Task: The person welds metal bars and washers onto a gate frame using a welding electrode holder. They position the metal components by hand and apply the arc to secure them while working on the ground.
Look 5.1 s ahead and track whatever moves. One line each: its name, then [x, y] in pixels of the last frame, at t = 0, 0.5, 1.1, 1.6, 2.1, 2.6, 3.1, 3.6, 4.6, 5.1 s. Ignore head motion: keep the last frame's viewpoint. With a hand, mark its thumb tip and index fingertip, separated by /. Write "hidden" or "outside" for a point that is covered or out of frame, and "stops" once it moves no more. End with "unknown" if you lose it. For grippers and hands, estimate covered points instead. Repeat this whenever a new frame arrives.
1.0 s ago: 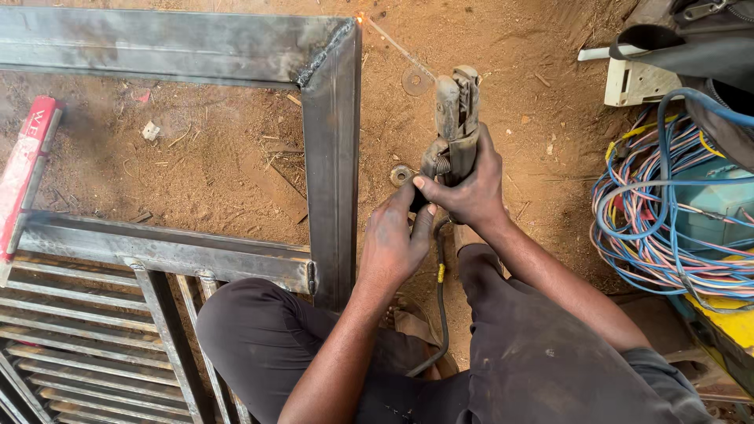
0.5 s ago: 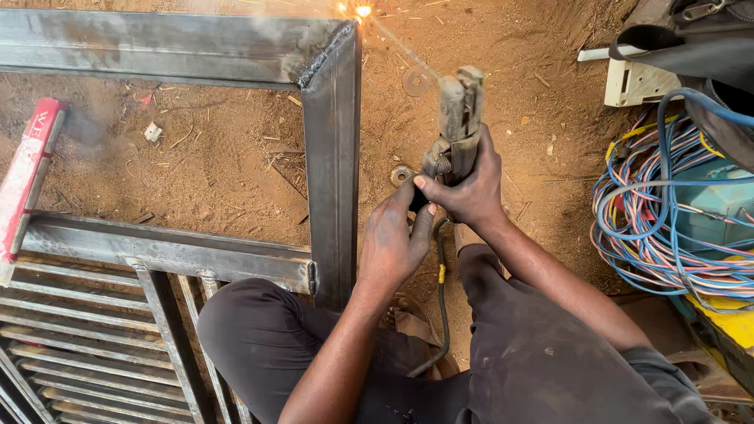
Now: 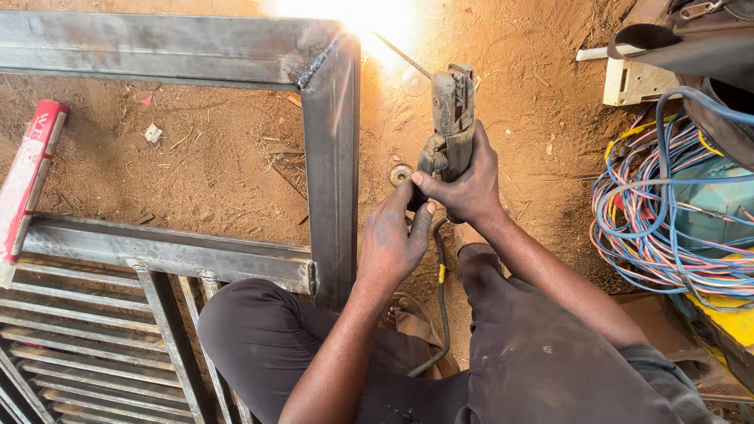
welding electrode holder with rod: [450, 137] [451, 136] [453, 137] [455, 137] [448, 135] [449, 135] [450, 135] [451, 137] [460, 129] [471, 91]
left hand: [432, 205]/[419, 186] [431, 206]/[416, 183] [432, 205]/[414, 177] [432, 205]/[416, 180] [430, 205]/[415, 178] [430, 206]/[413, 176] [429, 206]/[411, 175] [429, 207]/[408, 177] [428, 198]/[410, 165] [445, 150]/[427, 134]
right hand: [415, 174]/[444, 131] [414, 175]/[444, 130] [417, 174]/[447, 127] [417, 173]/[448, 127] [413, 172]/[443, 124] [413, 172]/[443, 124] [413, 173]/[444, 122] [415, 172]/[446, 126] [421, 161]/[455, 121] [434, 136]/[468, 95]

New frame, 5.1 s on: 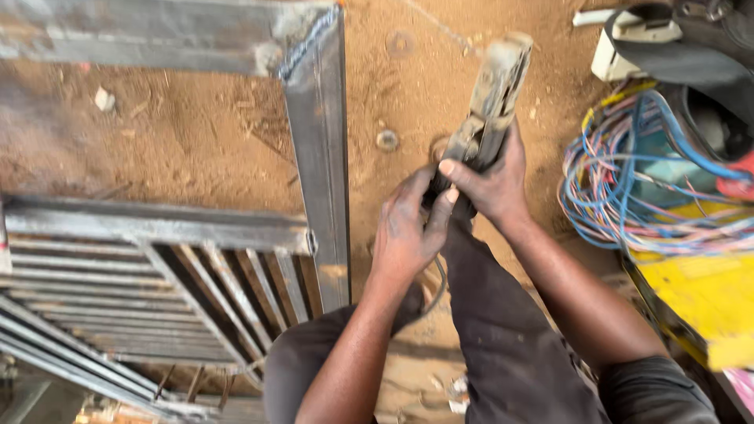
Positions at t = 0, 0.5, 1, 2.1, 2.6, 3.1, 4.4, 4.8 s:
welding electrode holder with rod: [484, 125] [494, 100] [493, 74] [451, 35] [456, 25] [460, 26] [482, 34] [516, 55]
left hand: [453, 193]/[437, 168] [468, 187]/[445, 184] [455, 168]/[432, 158] [434, 122]/[423, 108] [437, 115]/[427, 112] [437, 125]/[425, 118] [446, 140]/[417, 101] [438, 153]/[418, 116]
right hand: [442, 166]/[479, 115] [440, 172]/[488, 111] [434, 144]/[489, 95] [420, 121]/[460, 74] [421, 111]/[463, 64] [424, 112]/[467, 66] [435, 114]/[514, 47] [490, 76]/[530, 54]

